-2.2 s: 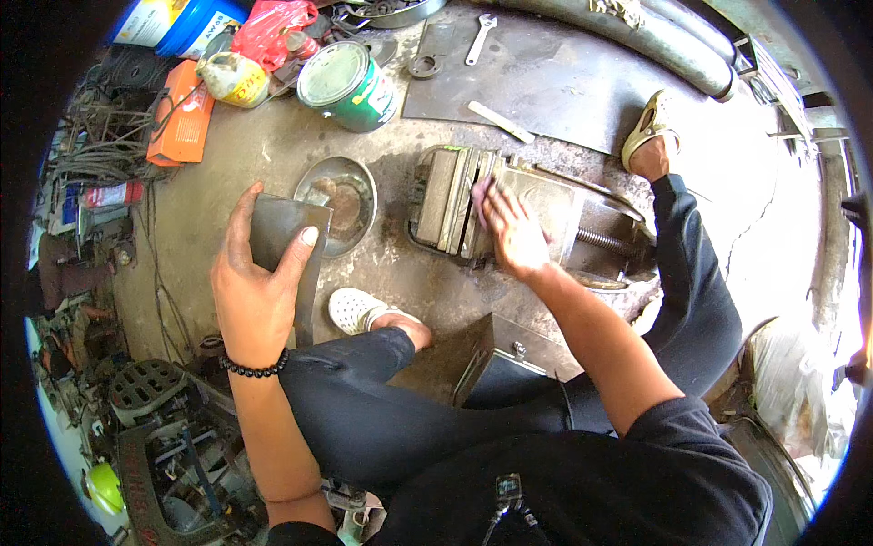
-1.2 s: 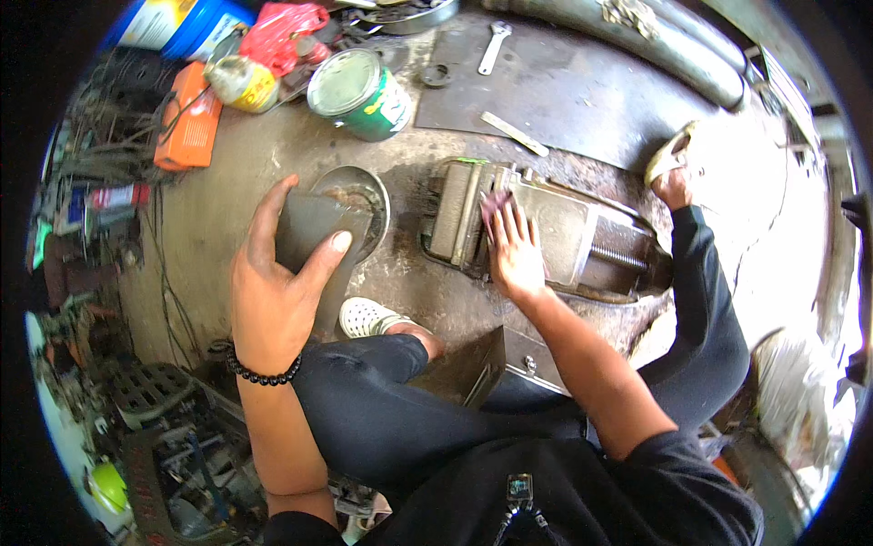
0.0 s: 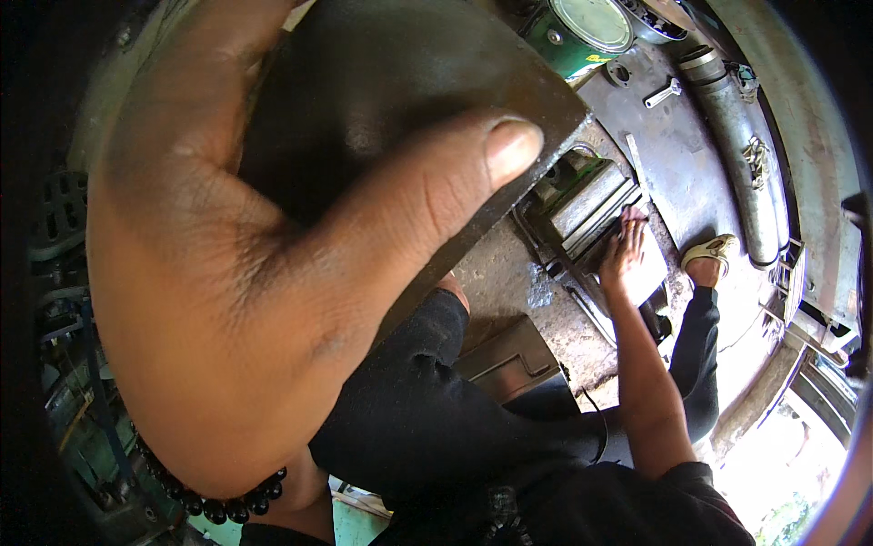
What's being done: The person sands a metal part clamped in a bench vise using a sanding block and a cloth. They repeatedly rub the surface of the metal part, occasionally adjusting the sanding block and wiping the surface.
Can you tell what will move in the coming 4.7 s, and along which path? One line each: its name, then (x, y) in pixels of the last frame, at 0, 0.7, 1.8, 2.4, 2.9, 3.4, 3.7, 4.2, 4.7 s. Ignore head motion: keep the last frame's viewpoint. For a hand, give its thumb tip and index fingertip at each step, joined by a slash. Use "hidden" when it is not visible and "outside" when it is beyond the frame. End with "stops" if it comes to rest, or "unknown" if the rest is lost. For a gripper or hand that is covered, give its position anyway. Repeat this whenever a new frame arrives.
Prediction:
dark sandpaper sheet with sanding block: (396, 116) (248, 199) (261, 182) (251, 186) (242, 190) (184, 251) (265, 226) (494, 177) (466, 142)
maroon cloth rag: (632, 216) (645, 211) (645, 213) (645, 212) (645, 212) (641, 213) (620, 218) (645, 296) (616, 205)
left hand: (449, 189)/(344, 36) (291, 261)/(213, 124) (303, 185)/(228, 148) unknown
right hand: (610, 239)/(624, 216) (627, 232)/(643, 214) (624, 235)/(644, 221) (622, 235)/(644, 219) (622, 234)/(645, 218) (617, 238)/(639, 217) (603, 247)/(614, 223) (640, 312)/(644, 296) (599, 238)/(614, 210)

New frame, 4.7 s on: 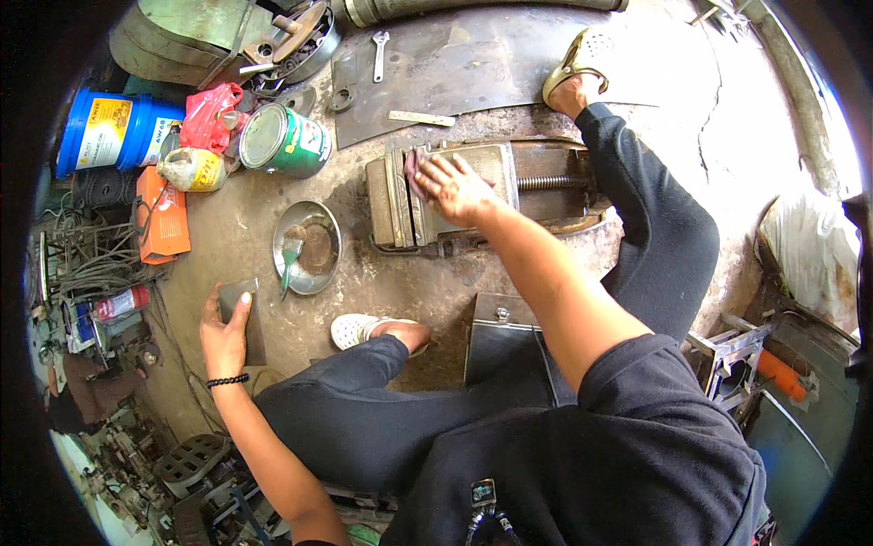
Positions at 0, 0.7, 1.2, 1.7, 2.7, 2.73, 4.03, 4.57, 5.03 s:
dark sandpaper sheet with sanding block: (241, 311) (328, 270) (372, 236) (371, 164) (378, 190) (380, 206) (381, 181) (380, 178) (380, 211)
maroon cloth rag: (415, 171) (472, 171) (461, 166) stops
left hand: (246, 295)/(221, 285) (337, 265)/(307, 236) (383, 228)/(348, 224) (388, 163)/(348, 157) (393, 178)/(358, 169) (394, 194)/(359, 182) (391, 182)/(363, 169) (391, 175)/(360, 163) (390, 203)/(356, 190)
right hand: (435, 201)/(422, 173) (490, 195)/(485, 181) (464, 172)/(478, 148) (471, 177)/(482, 151) unknown

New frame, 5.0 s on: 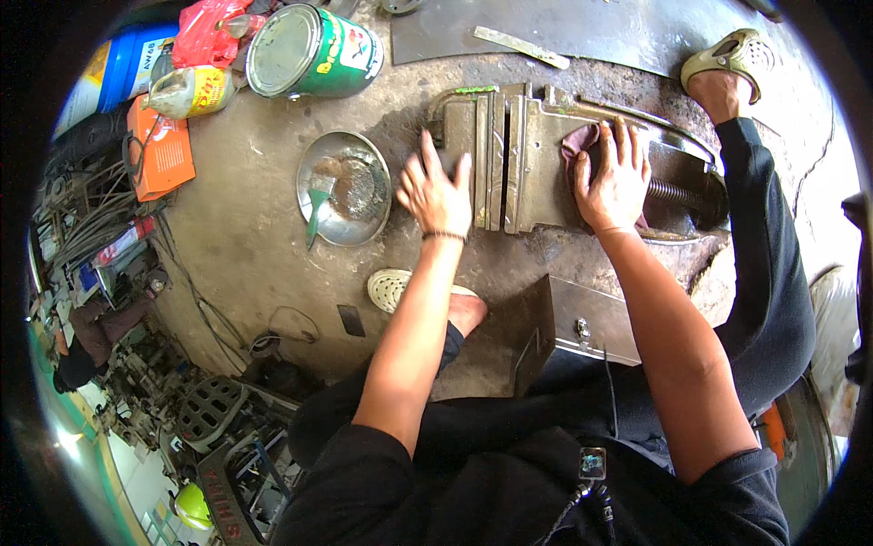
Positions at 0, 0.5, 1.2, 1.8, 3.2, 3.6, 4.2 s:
dark sandpaper sheet with sanding block: (450, 162) (450, 183) (460, 213) (462, 206) (463, 201) (464, 213) (463, 197)
left hand: (465, 154)/(419, 129) (466, 179)/(422, 155) (481, 206)/(433, 182) (478, 204)/(433, 179) (482, 204)/(435, 180) (479, 204)/(434, 180) (484, 199)/(434, 175)

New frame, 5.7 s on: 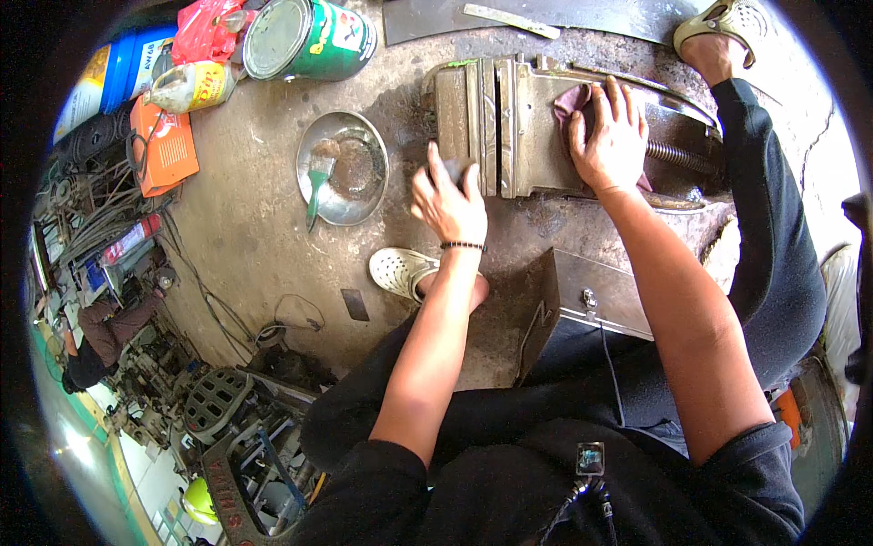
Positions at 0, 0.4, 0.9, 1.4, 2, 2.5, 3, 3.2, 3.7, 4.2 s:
dark sandpaper sheet with sanding block: (457, 171) (462, 179) (460, 183) (459, 176) (181, 367) (190, 415) (186, 428) (192, 426) (196, 419) (181, 415)
maroon cloth rag: (569, 104) (570, 103) (570, 103) (570, 105) (588, 107) (491, 74) (518, 230) (527, 224) (485, 55) (497, 150)
left hand: (479, 175)/(432, 153) (476, 171)/(431, 149) (475, 172)/(430, 152) (474, 167)/(428, 147) (131, 367)/(118, 350) (125, 441)/(109, 392) (135, 455)/(119, 412) (130, 456)/(114, 413) (128, 448)/(108, 397) (117, 445)/(100, 391)
right hand: (578, 114)/(597, 85) (579, 113)/(597, 85) (578, 113)/(596, 84) (581, 114)/(597, 85) (603, 140)/(599, 102) (512, 94)/(499, 70) (529, 241)/(525, 224) (538, 241)/(530, 216) (496, 74)/(481, 54) (509, 172)/(506, 148)

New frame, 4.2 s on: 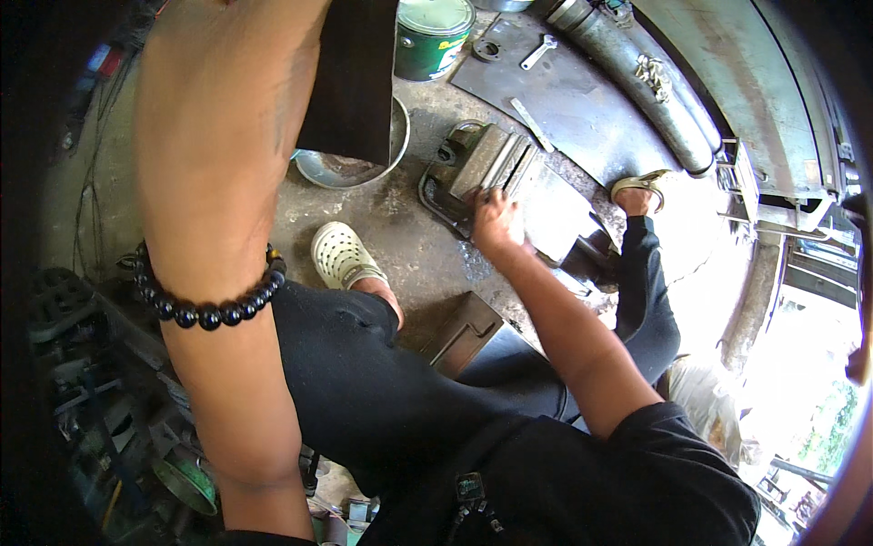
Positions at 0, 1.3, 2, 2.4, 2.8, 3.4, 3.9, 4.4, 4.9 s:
dark sandpaper sheet with sanding block: (349, 75) (317, 77) (357, 90) (383, 67) (369, 87) (341, 93) (376, 78) (391, 62) (381, 75)
maroon cloth rag: (479, 198) (497, 148) (520, 148) (471, 257) (517, 142) (492, 134) (476, 142) (440, 210) (475, 153)
left hand: outside outside (363, 17)/outside outside outside (313, 27)/outside outside outside outside
right hand: (480, 216)/(484, 200) (485, 170)/(503, 152) (512, 169)/(527, 148) (481, 265)/(480, 248) (511, 160)/(519, 143) (492, 159)/(500, 143) (483, 170)/(485, 151) (447, 248)/(454, 206) (468, 200)/(483, 157)

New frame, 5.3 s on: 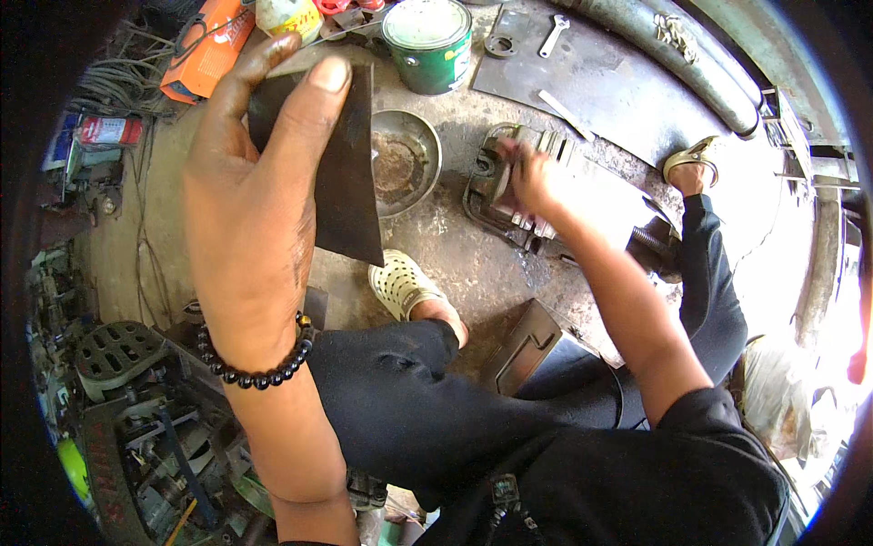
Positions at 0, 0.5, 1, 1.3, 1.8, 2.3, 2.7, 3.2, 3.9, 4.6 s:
dark sandpaper sheet with sanding block: (337, 157) (346, 132) (332, 102) (340, 109) (353, 110) (364, 127) (406, 107) (392, 128) (343, 178) (356, 147)
maroon cloth rag: (507, 153) (499, 246) (517, 167) (513, 228) (494, 212) (507, 130) (469, 217) (511, 126) (485, 200) (511, 171)
left hand: (333, 76)/(314, 41) (372, 44)/(330, 30) (347, 97)/(297, 73) (363, 94)/(312, 67) (377, 96)/(325, 70) (392, 106)/(344, 76) (438, 92)/(383, 58) (427, 106)/(365, 69) (374, 119)/(325, 83) (384, 97)/(339, 62)
right hand: (517, 170)/(517, 161) (503, 254)/(487, 230) (507, 183)/(516, 156) (493, 193)/(502, 194) (493, 222)/(505, 203) (496, 134)/(509, 125) (478, 247)/(479, 207) (504, 145)/(513, 124) (492, 203)/(486, 190) (514, 180)/(512, 167)

